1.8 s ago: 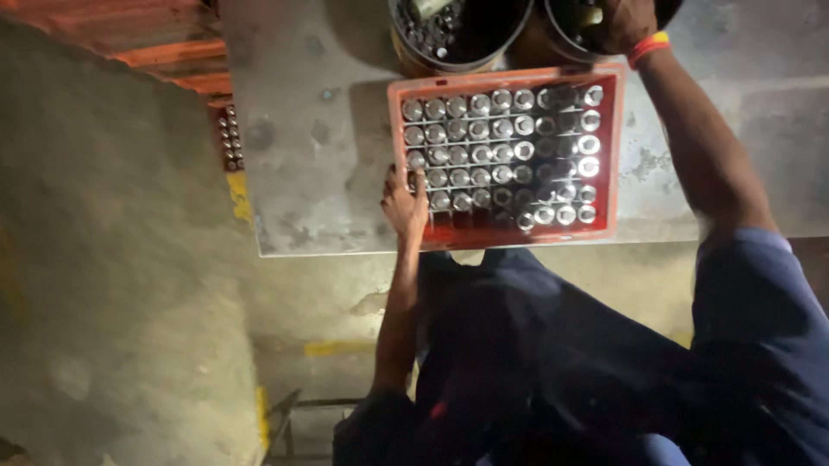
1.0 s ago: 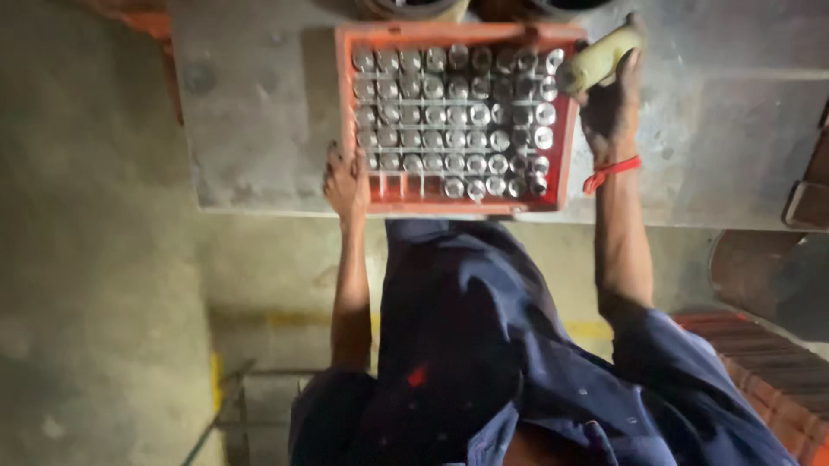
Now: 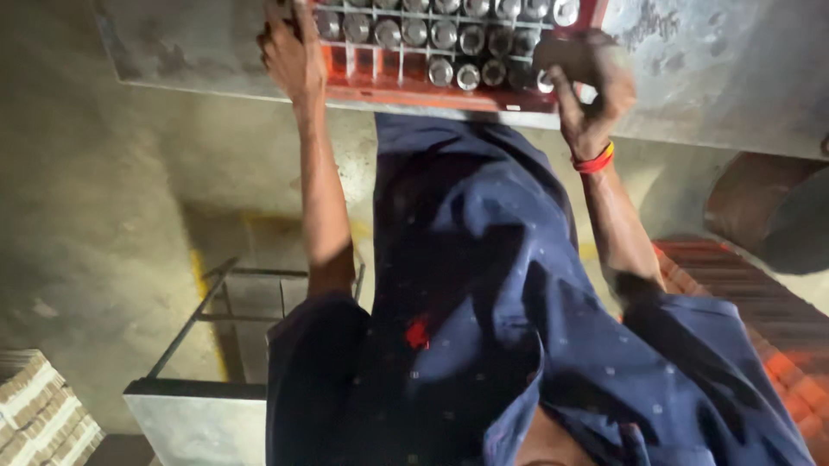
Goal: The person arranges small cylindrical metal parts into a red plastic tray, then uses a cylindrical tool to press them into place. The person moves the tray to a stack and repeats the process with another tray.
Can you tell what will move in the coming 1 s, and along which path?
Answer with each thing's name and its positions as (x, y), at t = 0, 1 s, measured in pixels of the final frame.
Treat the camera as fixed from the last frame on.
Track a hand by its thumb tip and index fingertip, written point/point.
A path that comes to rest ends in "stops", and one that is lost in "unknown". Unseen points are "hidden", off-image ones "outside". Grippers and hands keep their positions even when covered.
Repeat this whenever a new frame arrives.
cream cylindrical pressing tool: (567, 54) (587, 49)
right hand: (548, 85)/(550, 68) (574, 66)/(589, 36)

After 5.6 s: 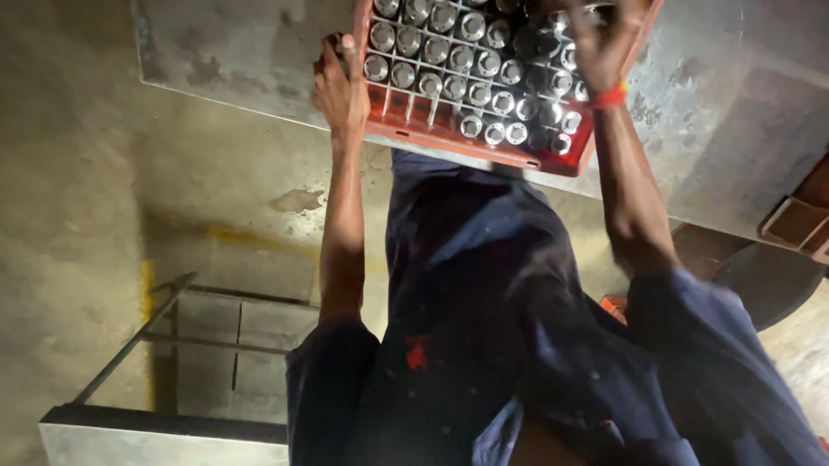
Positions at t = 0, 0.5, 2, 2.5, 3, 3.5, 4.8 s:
cream cylindrical pressing tool: hidden (544, 46) (560, 109) (548, 120) (614, 115) (608, 146) (431, 138)

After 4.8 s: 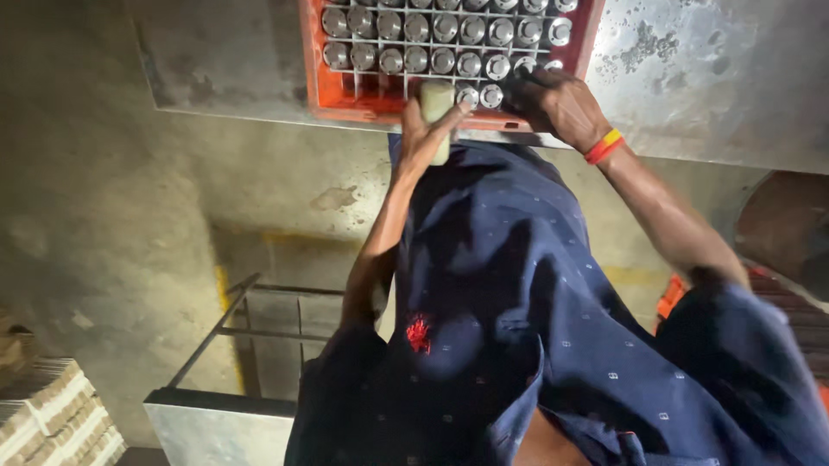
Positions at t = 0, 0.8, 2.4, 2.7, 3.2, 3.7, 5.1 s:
cream cylindrical pressing tool: (438, 119) (448, 120) (500, 34) (468, 49) stops
shiny metal cylinder part: hidden (533, 90) (557, 93) (551, 88) (505, 127) (514, 145) (507, 157)
left hand: (466, 106)/(449, 99) (482, 105)/(469, 99) (494, 39)/outside (541, 117)/(528, 51) (513, 135)/(505, 100) (529, 164)/(522, 124) (492, 163)/(508, 125)
right hand: (521, 106)/(519, 88) (539, 105)/(538, 83) (577, 102)/(586, 83) (581, 96)/(587, 69) (517, 108)/(535, 105) (529, 123)/(540, 131) (535, 180)/(543, 148)

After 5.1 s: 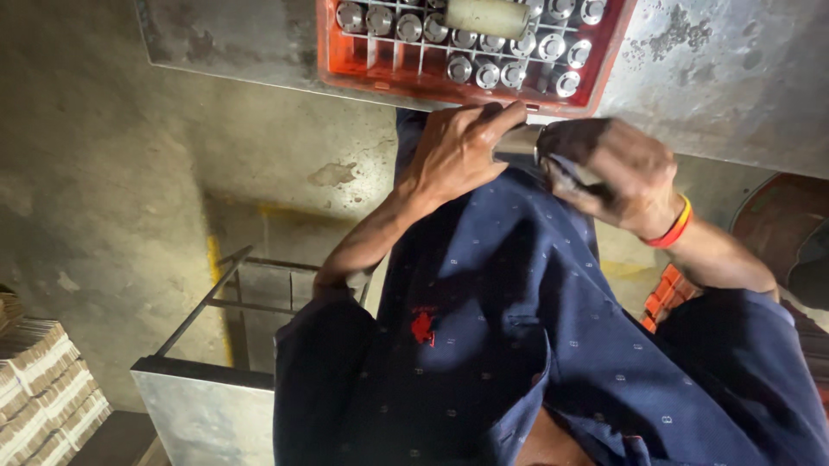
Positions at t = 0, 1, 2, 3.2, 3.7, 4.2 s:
shiny metal cylinder part: (518, 142) (508, 158) (505, 162) (511, 185) (529, 236) (512, 265)
left hand: (500, 148)/(520, 108) (483, 127)/(501, 123) (504, 180)/(507, 138) (512, 203)/(508, 171) (525, 278)/(520, 264) (509, 293)/(502, 276)
right hand: (546, 168)/(558, 134) (525, 170)/(554, 151) (528, 183)/(549, 145) (537, 165)/(545, 179) (560, 219)/(575, 218) (572, 256)/(567, 222)

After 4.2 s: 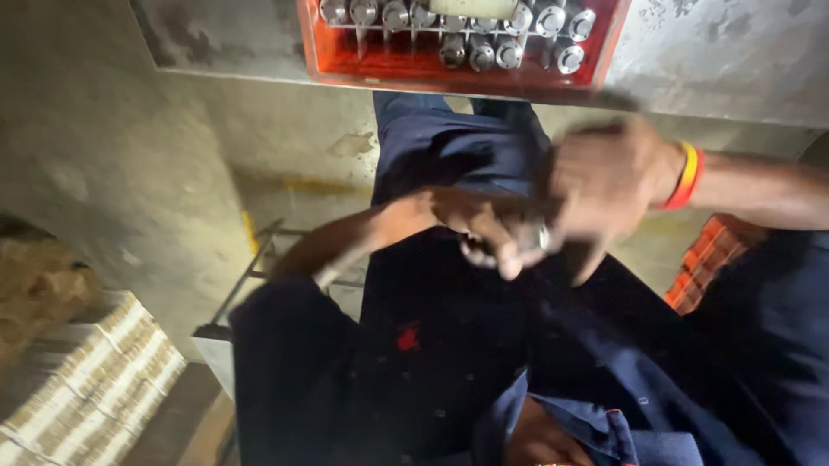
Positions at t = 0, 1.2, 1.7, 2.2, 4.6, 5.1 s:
cream cylindrical pressing tool: (473, 6) (473, 6) (473, 6) (473, 6) (395, 196) (308, 117)
shiny metal cylinder part: (521, 238) (497, 179) (656, 130) (759, 149) (531, 49) (531, 49)
left hand: (516, 267)/(511, 248) (497, 224)/(512, 191) (559, 172)/(557, 142) (632, 159)/(628, 138) (423, 188)/(417, 169) (363, 125)/(352, 102)
right hand: (578, 231)/(576, 193) (526, 166)/(550, 171) (664, 135)/(663, 123) (747, 187)/(766, 179) unknown

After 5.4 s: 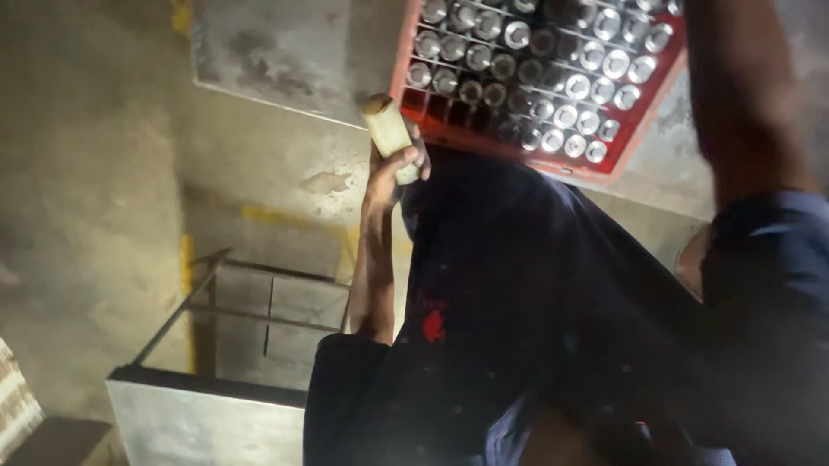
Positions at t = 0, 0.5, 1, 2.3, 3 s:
cream cylindrical pressing tool: (391, 137) (442, 152) (466, 164) (424, 141) (596, 144)
left hand: (413, 151)/(408, 129) (454, 167)/(452, 144) (473, 175)/(470, 153) (410, 140)/(433, 113) (560, 168)/(560, 123)

